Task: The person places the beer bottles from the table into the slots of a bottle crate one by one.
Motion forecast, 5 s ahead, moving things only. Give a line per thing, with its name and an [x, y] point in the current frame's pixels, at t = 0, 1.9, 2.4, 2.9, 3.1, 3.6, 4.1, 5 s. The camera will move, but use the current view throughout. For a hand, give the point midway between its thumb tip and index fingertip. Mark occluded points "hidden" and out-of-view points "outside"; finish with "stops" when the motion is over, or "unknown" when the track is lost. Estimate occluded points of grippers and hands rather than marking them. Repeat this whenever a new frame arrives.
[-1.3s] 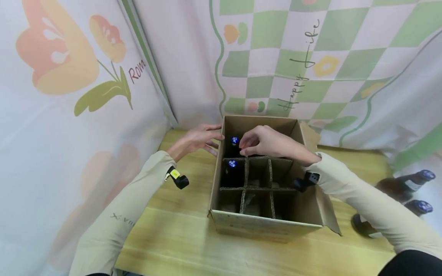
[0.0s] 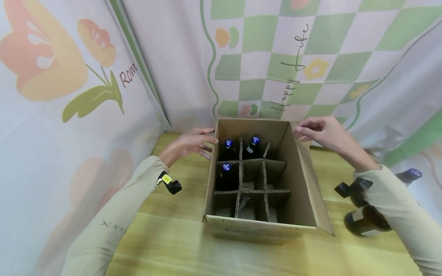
brown beer bottle with blue cap: [373, 219] [373, 219] [356, 201] [345, 191] [336, 173] [325, 151] stops

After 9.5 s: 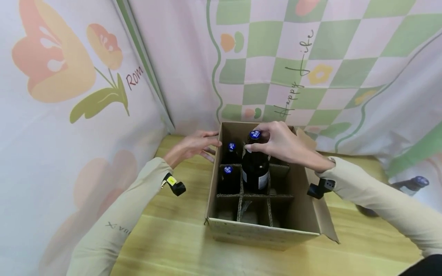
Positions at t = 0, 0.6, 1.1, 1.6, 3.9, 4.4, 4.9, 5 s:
brown beer bottle with blue cap: [256, 166] [255, 173] [256, 178] [257, 181] stops
brown beer bottle with blue cap: [392, 195] [392, 195] [392, 195] [392, 195] [392, 195] [371, 187] [364, 184] [359, 181]
right hand: [259, 145] [259, 157] [263, 163] [261, 158] unknown

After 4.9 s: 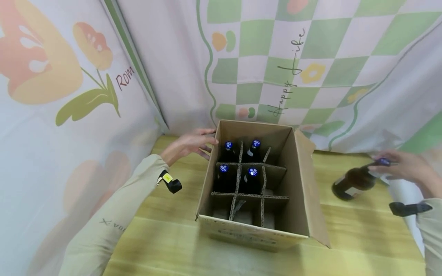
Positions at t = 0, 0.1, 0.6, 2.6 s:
brown beer bottle with blue cap: [356, 182] [352, 179] [329, 164] hidden
right hand: [381, 161] [377, 160] [349, 151] unknown

